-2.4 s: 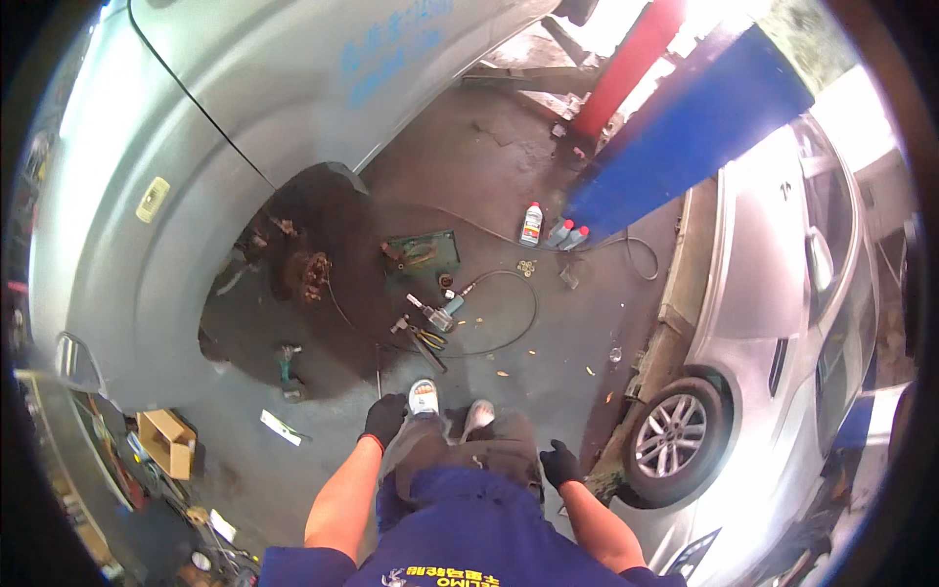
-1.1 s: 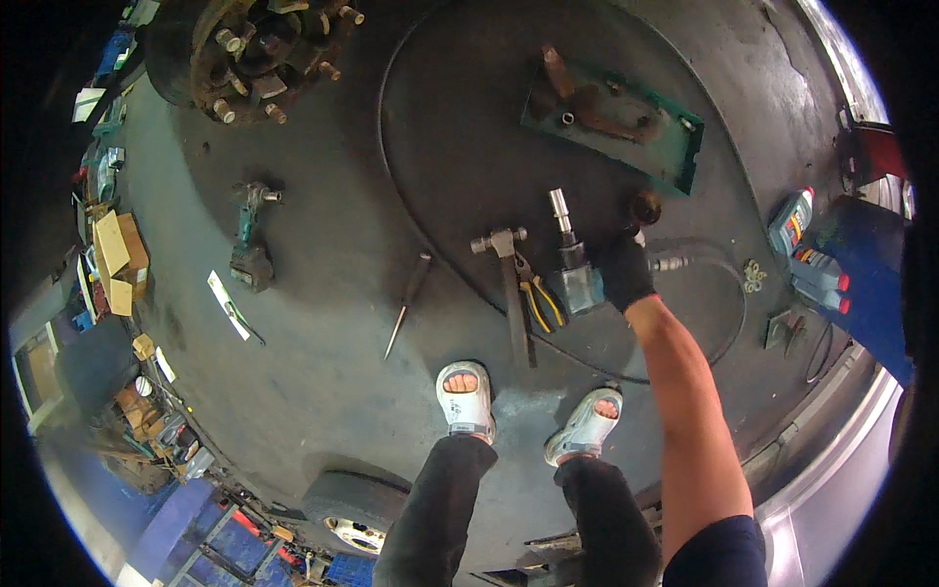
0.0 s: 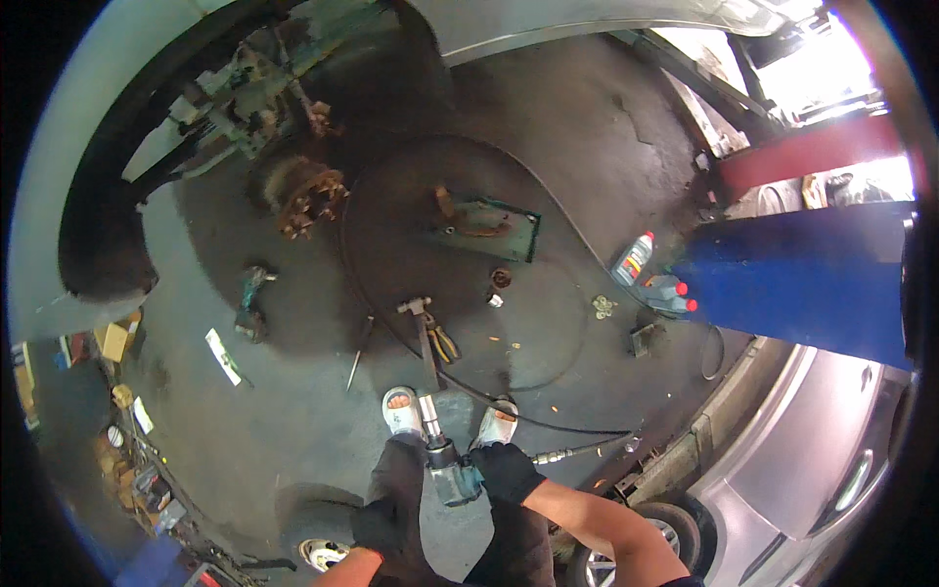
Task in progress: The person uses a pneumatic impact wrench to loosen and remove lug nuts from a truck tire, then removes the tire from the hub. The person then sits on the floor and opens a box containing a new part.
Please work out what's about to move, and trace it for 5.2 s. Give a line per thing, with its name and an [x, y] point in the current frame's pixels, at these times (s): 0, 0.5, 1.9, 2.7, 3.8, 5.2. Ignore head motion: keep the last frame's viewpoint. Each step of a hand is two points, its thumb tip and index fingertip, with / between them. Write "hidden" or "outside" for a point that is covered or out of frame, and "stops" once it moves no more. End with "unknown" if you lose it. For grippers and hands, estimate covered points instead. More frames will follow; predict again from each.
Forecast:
pneumatic impact wrench: [452, 473] [484, 375] [488, 339] [481, 344] [475, 345] [478, 350]
black air hose: [477, 393] [388, 321] stops
chrome socket: [449, 230] [449, 230] [449, 227] [393, 266] hidden hidden
left hand: [406, 508]/[395, 512] [370, 396]/[360, 404] [449, 226]/[443, 206] [392, 275]/[394, 260] [272, 276]/[275, 276] [373, 369]/[374, 368]
right hand: [483, 470]/[479, 459] [503, 374]/[500, 367] [509, 356]/[498, 332] [513, 357]/[501, 335] [518, 351]/[512, 340] [505, 345]/[500, 339]

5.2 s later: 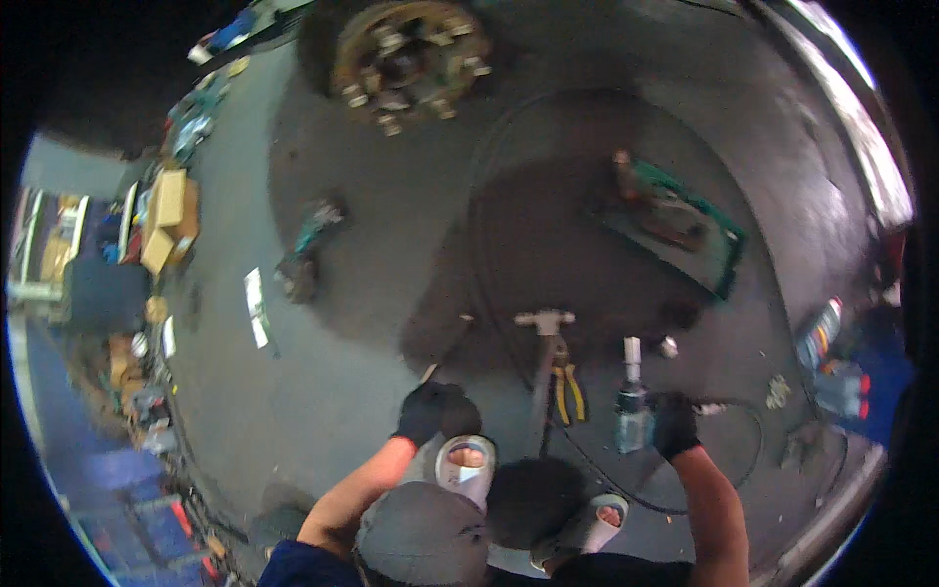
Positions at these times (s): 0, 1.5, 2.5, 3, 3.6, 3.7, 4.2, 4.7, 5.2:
pneumatic impact wrench: [634, 421] [621, 435] hidden hidden hidden hidden hidden hidden hidden
black air hose: [514, 374] [517, 455] hidden hidden hidden hidden hidden hidden hidden
left hand: [448, 393]/[450, 392] [470, 406]/[464, 418] unknown
right hand: [650, 413]/[646, 403] [647, 439]/[647, 425] unknown

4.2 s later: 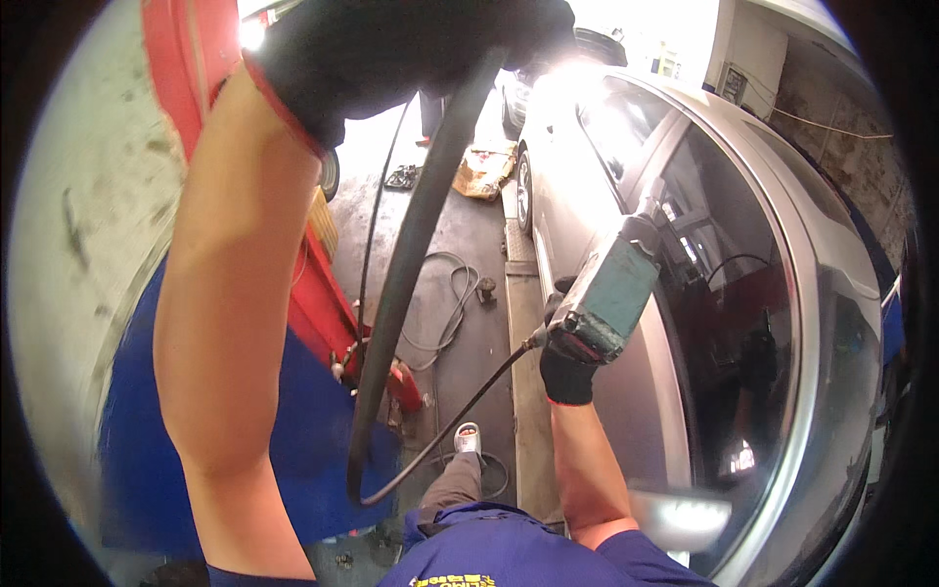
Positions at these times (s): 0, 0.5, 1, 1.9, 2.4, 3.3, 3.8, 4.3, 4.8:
pneumatic impact wrench: [609, 293] [551, 189] [501, 126] [460, 96] [408, 98] [354, 141] [340, 184] [331, 191] [331, 185]
black air hose: [399, 279] [398, 158] [398, 94] [370, 113] [375, 112] [368, 134] [356, 177] [347, 195] [345, 195]
left hand: [530, 45]/[560, 47] [452, 58]/[467, 48] [440, 32]/[441, 30] [382, 99]/[384, 107] [315, 168]/[307, 173] [343, 144]/[350, 147] [331, 186]/[334, 192] [324, 185]/[327, 195] [326, 180]/[328, 190]
right hand: [601, 318]/[584, 289] [520, 194]/[522, 188] [477, 137]/[483, 127] [448, 101]/[448, 100] [407, 95]/[399, 101] [355, 138]/[350, 139] [342, 180]/[338, 180] [333, 193]/[328, 192] [329, 193]/[324, 190]

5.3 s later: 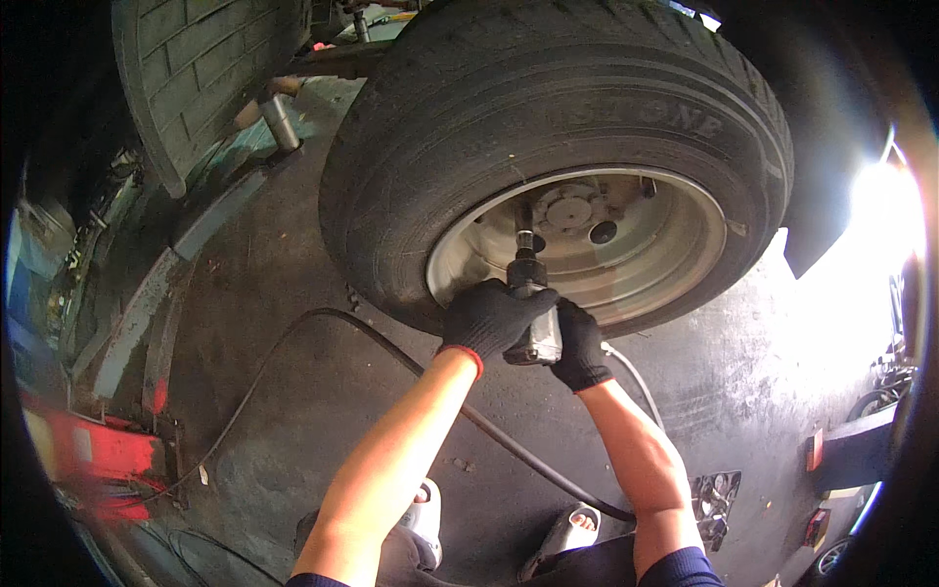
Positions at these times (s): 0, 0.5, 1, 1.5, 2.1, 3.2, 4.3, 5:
pneumatic impact wrench: [534, 320] [538, 318] [537, 312] [521, 309] [499, 304] [504, 306] [492, 301] [517, 309]
black air hose: [499, 437] [501, 446] [499, 449] [503, 485] [514, 497] [514, 491] [515, 506] [524, 478]
left hand: [555, 299]/[513, 313] [550, 287]/[517, 312] [552, 274]/[515, 306] [494, 329]/[499, 336] [529, 347]/[525, 359] [531, 354]/[533, 365] [524, 358]/[527, 354] [520, 426]/[504, 419]
right hand: [537, 331]/[547, 309] [553, 328]/[558, 302] [545, 319]/[555, 295] [534, 328]/[542, 300] [528, 320]/[536, 304] [531, 322]/[538, 306] [512, 325]/[523, 306] [546, 320]/[554, 306]

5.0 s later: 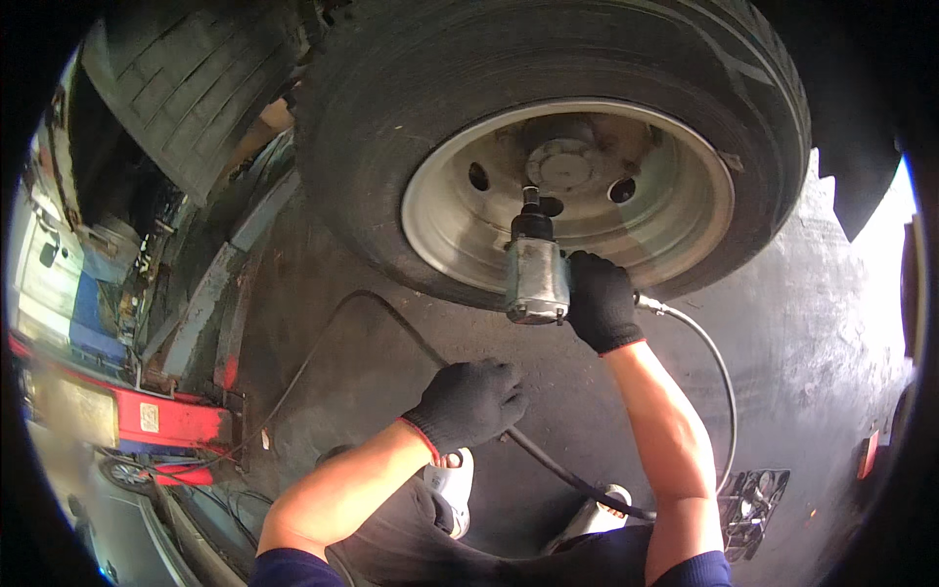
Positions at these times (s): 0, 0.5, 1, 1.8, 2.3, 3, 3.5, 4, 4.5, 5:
pneumatic impact wrench: [536, 276] [550, 274] [552, 274] [556, 274] [547, 290] [567, 379] [562, 424] [596, 432] [603, 429] [563, 422]
black air hose: [536, 452] [545, 474] [542, 490] [534, 482] [500, 474] [502, 450] [483, 434] [471, 420] [469, 397] [442, 466]
chrome socket: hidden hidden hidden hidden hidden hidden [360, 328] [351, 361] [345, 389] [340, 412]
metal lug nut: hidden hidden hidden hidden hidden hidden [393, 263] [383, 404] [382, 411] [371, 412]
left hand: [522, 395]/[509, 387] [520, 446]/[500, 424] [507, 476]/[502, 447] [504, 465]/[497, 444] [521, 419]/[505, 412] [476, 254]/[490, 284] [394, 256]/[407, 283] [395, 407]/[385, 404] [395, 415]/[381, 412] [350, 405]/[347, 396]
right hand: [567, 286]/[575, 272] [579, 283]/[586, 270] [583, 281]/[587, 271] [577, 287]/[585, 273] [560, 296]/[569, 262] [574, 363]/[575, 322] [580, 393]/[569, 361] [618, 404]/[607, 384] [627, 400]/[615, 383] [588, 399]/[588, 365]

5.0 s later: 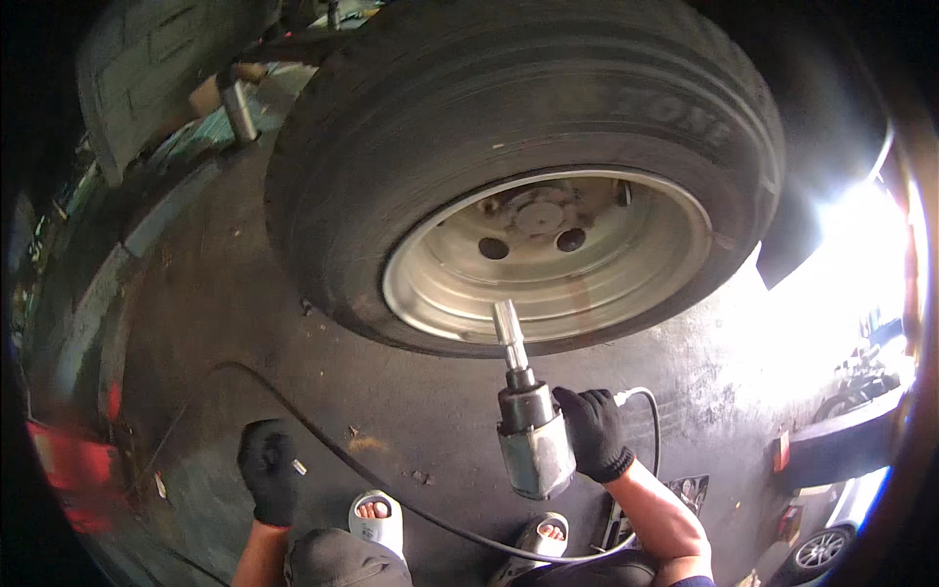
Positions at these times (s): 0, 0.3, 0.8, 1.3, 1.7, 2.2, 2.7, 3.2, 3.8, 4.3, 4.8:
pneumatic impact wrench: [534, 448] [530, 395] [491, 305] stops
black air hose: [411, 508] [440, 537] [449, 506] [453, 511] [459, 512] [462, 510] [464, 510] [467, 510] [467, 499] [468, 504] [469, 508]
left hand: [285, 446]/[280, 435] [496, 282]/[519, 303] [477, 208]/[490, 208] [461, 196]/[476, 193] [456, 192]/[470, 189] [452, 191]/[466, 189] [455, 185]/[469, 181] [461, 186]/[474, 183] [468, 185]/[478, 185] [458, 184]/[477, 182] [453, 186]/[472, 182]
right hand: [555, 424]/[555, 392] [545, 395]/[552, 347] [505, 326]/[509, 290] [505, 327]/[516, 299] [517, 323]/[526, 297] [520, 323]/[527, 297] [519, 321]/[526, 295] [513, 317]/[523, 290] [519, 323]/[532, 301] [523, 319]/[532, 294] [527, 317]/[535, 292]

